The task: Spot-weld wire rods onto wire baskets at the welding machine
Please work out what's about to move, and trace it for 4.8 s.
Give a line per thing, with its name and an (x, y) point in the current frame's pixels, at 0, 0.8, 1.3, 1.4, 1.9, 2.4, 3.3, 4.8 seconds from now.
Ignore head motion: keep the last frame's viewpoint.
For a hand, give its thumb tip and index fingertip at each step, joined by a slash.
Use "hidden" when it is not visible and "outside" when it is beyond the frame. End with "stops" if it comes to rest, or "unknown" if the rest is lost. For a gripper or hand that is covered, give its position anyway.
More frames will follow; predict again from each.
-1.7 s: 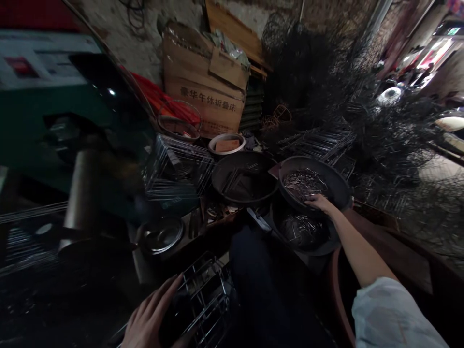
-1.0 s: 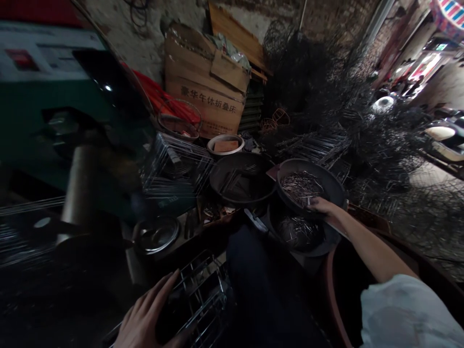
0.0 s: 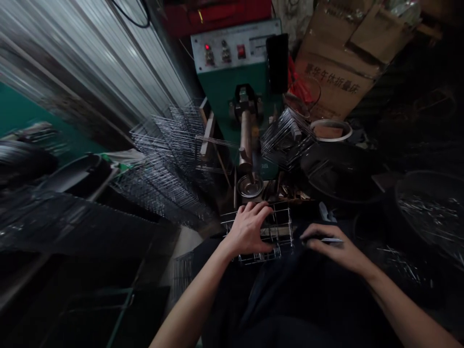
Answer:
rectangular wire basket: (262, 234) (245, 209) (241, 208) (241, 208) (239, 206) (241, 209) (241, 201) (245, 206)
bunch of short wire rods: (330, 241) (276, 221) (271, 218) (269, 216) (264, 209) (266, 208) (264, 197) (276, 211)
left hand: (271, 248)/(274, 214) (249, 225)/(248, 202) (244, 222)/(243, 199) (244, 220)/(242, 197) (239, 216)/(239, 192) (242, 214)/(241, 191) (242, 202)/(240, 180) (225, 223)/(215, 196)
right hand: (308, 243)/(303, 242) (269, 220)/(260, 211) (264, 216)/(255, 209) (262, 214)/(254, 207) (256, 207)/(249, 201) (256, 205)/(251, 201) (255, 193)/(258, 196) (264, 215)/(262, 218)

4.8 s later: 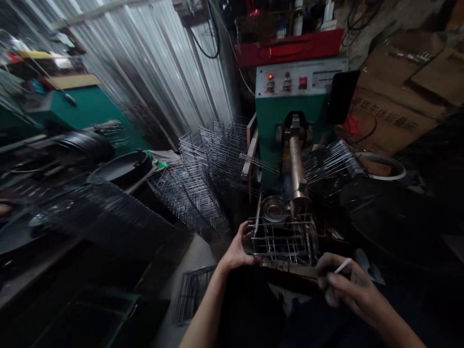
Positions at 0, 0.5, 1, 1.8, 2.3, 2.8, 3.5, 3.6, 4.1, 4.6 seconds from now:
rectangular wire basket: (283, 240) (323, 242) (327, 238) (320, 234) (311, 228) (307, 219) (305, 222) (305, 222) (286, 256) (324, 252)
bunch of short wire rods: (341, 268) (328, 266) (319, 264) (315, 247) (313, 237) (314, 223) (356, 245) (358, 248) (341, 278) hidden
left hand: (259, 256)/(250, 220) (302, 261)/(288, 218) (305, 257)/(291, 216) (304, 249)/(288, 211) (298, 235)/(283, 203) (293, 224)/(281, 195) (287, 247)/(273, 221) (289, 245)/(276, 220) (265, 270)/(254, 232) (303, 268)/(290, 222)
right hand: (326, 271)/(315, 269) (308, 258)/(297, 249) (313, 255)/(299, 246) (310, 245)/(298, 237) (303, 229)/(301, 227) (304, 217)/(303, 220) (339, 238)/(337, 235) (340, 243)/(343, 241) (327, 273)/(329, 273) (315, 268)/(307, 270)

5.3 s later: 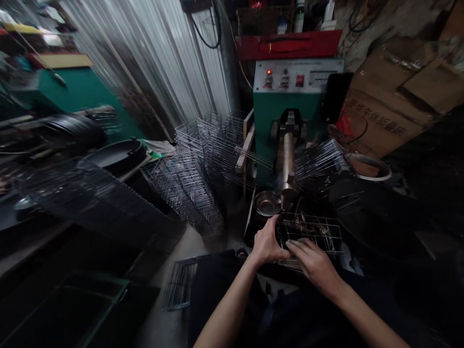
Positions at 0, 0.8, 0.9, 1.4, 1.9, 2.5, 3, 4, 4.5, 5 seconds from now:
rectangular wire basket: (307, 238) (306, 227) (306, 227) (303, 220) (300, 218) (295, 212) (291, 215) (291, 246) (308, 236) (306, 232)
bunch of short wire rods: hidden hidden hidden hidden (298, 229) (300, 216) (326, 231) hidden hidden hidden
left hand: (289, 252)/(280, 215) (290, 239)/(279, 205) (290, 239)/(279, 205) (287, 228)/(277, 197) (286, 225)/(276, 196) (285, 217)/(275, 189) (271, 240)/(261, 213) (271, 260)/(267, 222) (287, 250)/(281, 213) (285, 242)/(282, 220)
right hand: (299, 254)/(286, 244) (294, 237)/(283, 231) (294, 237)/(283, 231) (291, 225)/(282, 222) (289, 219)/(285, 219) (292, 210)/(291, 213) (314, 226)/(312, 223) (280, 256)/(273, 254) (298, 249)/(284, 240) (294, 239)/(283, 234)

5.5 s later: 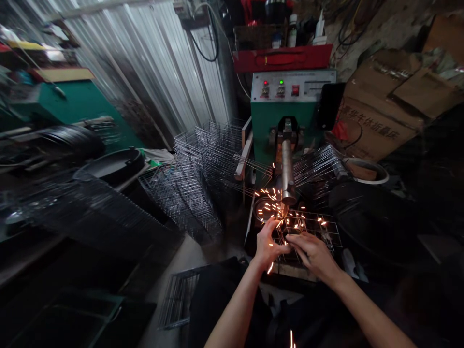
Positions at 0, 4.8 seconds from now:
rectangular wire basket: (306, 237) (296, 245)
left hand: (288, 247)/(283, 226) (278, 260)/(268, 224)
right hand: (296, 245)/(284, 240) (432, 341)/(430, 344)

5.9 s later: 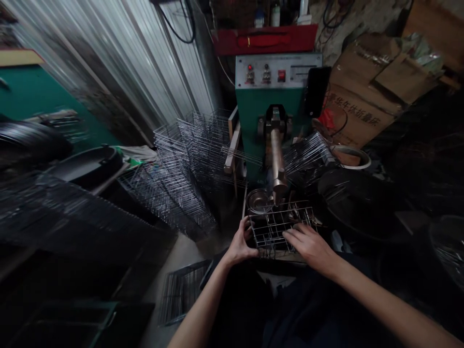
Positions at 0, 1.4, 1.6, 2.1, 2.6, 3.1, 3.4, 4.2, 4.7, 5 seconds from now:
rectangular wire basket: (281, 230) (275, 212) (274, 210) (275, 207) (286, 241) (283, 240) (284, 229) (278, 215) (276, 207) (276, 207)
bunch of short wire rods: (291, 242) (291, 217) (292, 215) (308, 213) (331, 235) (291, 248) (291, 241) (291, 219) (293, 209) (342, 216)
left hand: (262, 252)/(250, 217) (259, 225)/(251, 201) (258, 222)/(250, 197) (257, 228)/(249, 198) unknown
right hand: (296, 239)/(283, 234) (283, 210)/(284, 209) (286, 207)/(284, 207) (297, 209)/(292, 209) (320, 231)/(319, 234) (287, 245)/(282, 245) (293, 243)/(280, 236) (283, 215)/(286, 216) (287, 204)/(289, 206) (328, 215)/(330, 214)

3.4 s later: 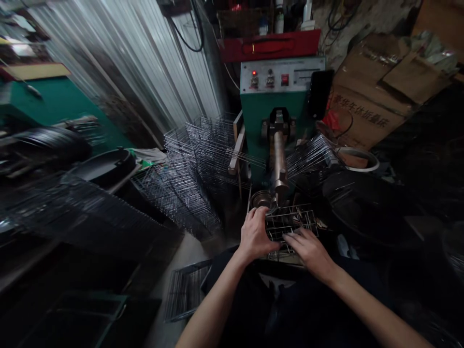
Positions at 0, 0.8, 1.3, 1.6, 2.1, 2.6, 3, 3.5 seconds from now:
rectangular wire basket: (286, 230) (280, 216) (278, 208) (279, 208) (285, 241) (282, 242) (283, 231) (281, 224)
bunch of short wire rods: (293, 242) (293, 220) (296, 211) (345, 219) (341, 237) (289, 253) (291, 243) (294, 234)
left hand: (278, 243)/(270, 209) (277, 220)/(266, 193) (275, 210)/(264, 179) (260, 230)/(245, 194) (258, 252)/(255, 217) (275, 255)/(271, 211) (276, 245)/(270, 204) (279, 234)/(270, 195)
right hand: (294, 244)/(281, 237) (285, 216)/(288, 217) (289, 205)/(291, 207) (331, 217)/(333, 216) (334, 233)/(334, 233) (286, 250)/(281, 250) (294, 244)/(280, 235) (292, 232)/(280, 226)

